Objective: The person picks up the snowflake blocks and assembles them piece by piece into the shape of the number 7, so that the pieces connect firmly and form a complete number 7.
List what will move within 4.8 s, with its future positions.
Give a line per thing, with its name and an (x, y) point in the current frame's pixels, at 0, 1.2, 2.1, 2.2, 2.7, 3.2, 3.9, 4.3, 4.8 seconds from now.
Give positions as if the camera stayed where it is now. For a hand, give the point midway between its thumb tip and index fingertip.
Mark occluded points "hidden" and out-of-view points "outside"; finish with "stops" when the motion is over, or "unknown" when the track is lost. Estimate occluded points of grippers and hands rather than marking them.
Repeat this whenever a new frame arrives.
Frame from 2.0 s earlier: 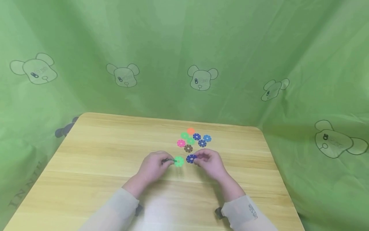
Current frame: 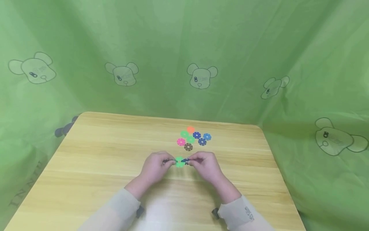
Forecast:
snowflake block chain with white, blue and green pieces: (171, 162) (170, 171) (177, 180) (176, 179) (173, 177) (171, 177) stops
royal blue snowflake block: (186, 161) (186, 161) (183, 164) (182, 163) (177, 160) (174, 161) (172, 160) stops
navy snowflake block: (202, 142) (202, 142) (202, 142) (202, 142) (202, 142) (202, 142) (201, 141) (200, 147) (190, 152)
left hand: (184, 161) (183, 161) (189, 168) (188, 167) (184, 163) (181, 163) stops
right hand: (197, 160) (197, 159) (194, 162) (195, 160) (208, 144) (211, 140) (211, 143) (211, 147) (202, 152)

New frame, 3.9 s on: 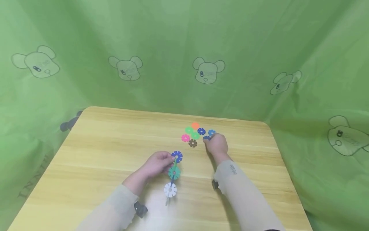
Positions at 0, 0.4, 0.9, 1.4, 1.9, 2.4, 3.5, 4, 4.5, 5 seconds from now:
navy snowflake block: (206, 138) (205, 145) (195, 150) (188, 156) (187, 157) (186, 158) (182, 155) stops
right hand: (216, 140) (216, 144) (207, 149) (200, 154) (196, 156) (195, 157) (201, 148) (203, 137) (202, 143) (202, 144)

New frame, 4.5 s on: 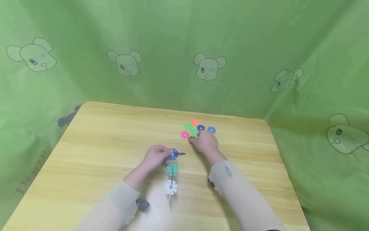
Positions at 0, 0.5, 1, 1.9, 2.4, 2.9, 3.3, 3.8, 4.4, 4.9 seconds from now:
royal blue snowflake block: (174, 154) (173, 154) (173, 154) (171, 152) (173, 152) (172, 152) (174, 149) (171, 146) (172, 147) hidden
navy snowflake block: (181, 154) (181, 154) (180, 153) (179, 151) (180, 151) (180, 151) (179, 148) stops
brown snowflake block: (191, 139) (192, 139) (191, 140) (191, 149) (189, 151) (188, 151) (187, 148) (185, 149) stops
left hand: (181, 153) (181, 153) (180, 153) (179, 151) (180, 151) (181, 149) (185, 146) stops
right hand: (202, 140) (201, 141) (200, 141) (202, 146) (200, 148) (198, 148) (199, 146) (197, 146) stops

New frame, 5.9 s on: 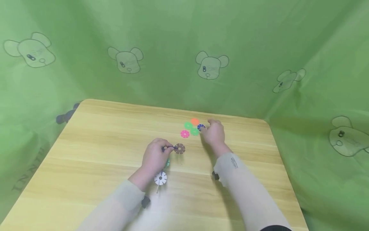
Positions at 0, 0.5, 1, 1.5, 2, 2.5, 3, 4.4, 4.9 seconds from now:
light blue snowflake block: (212, 129) (211, 129) (210, 132) (199, 138) (193, 150) (193, 149) (192, 149) (190, 150) (189, 150)
left hand: (182, 147) (181, 148) (182, 148) (182, 148) (183, 147) (185, 147) stops
right hand: (214, 123) (220, 128) (219, 130) (210, 137) (205, 150) (205, 149) (204, 149) (203, 151) (218, 137)

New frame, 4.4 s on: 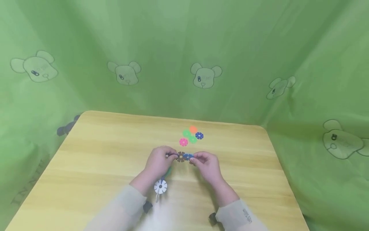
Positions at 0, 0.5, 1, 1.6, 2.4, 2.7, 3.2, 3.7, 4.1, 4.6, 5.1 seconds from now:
royal blue snowflake block: (199, 135) (199, 135) (199, 135) (203, 140) (199, 148) (199, 152) (198, 156) (197, 157) (193, 158) (192, 158) (188, 155)
right hand: (200, 157) (215, 143) (210, 132) (211, 139) (210, 145) (210, 149) (208, 152) (206, 152) (203, 153) (202, 154) (203, 144)

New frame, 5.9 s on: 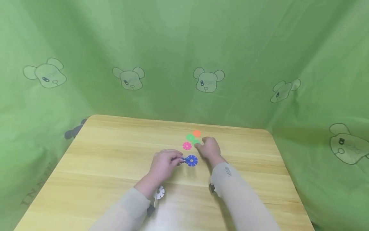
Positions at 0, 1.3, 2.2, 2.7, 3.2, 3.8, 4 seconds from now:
light green snowflake block: (196, 142) (199, 149) (197, 157) (198, 160) (197, 160) (195, 162) (194, 163)
right hand: (208, 141) (207, 149) (209, 156) (210, 159) (208, 160) (207, 161) (206, 163)

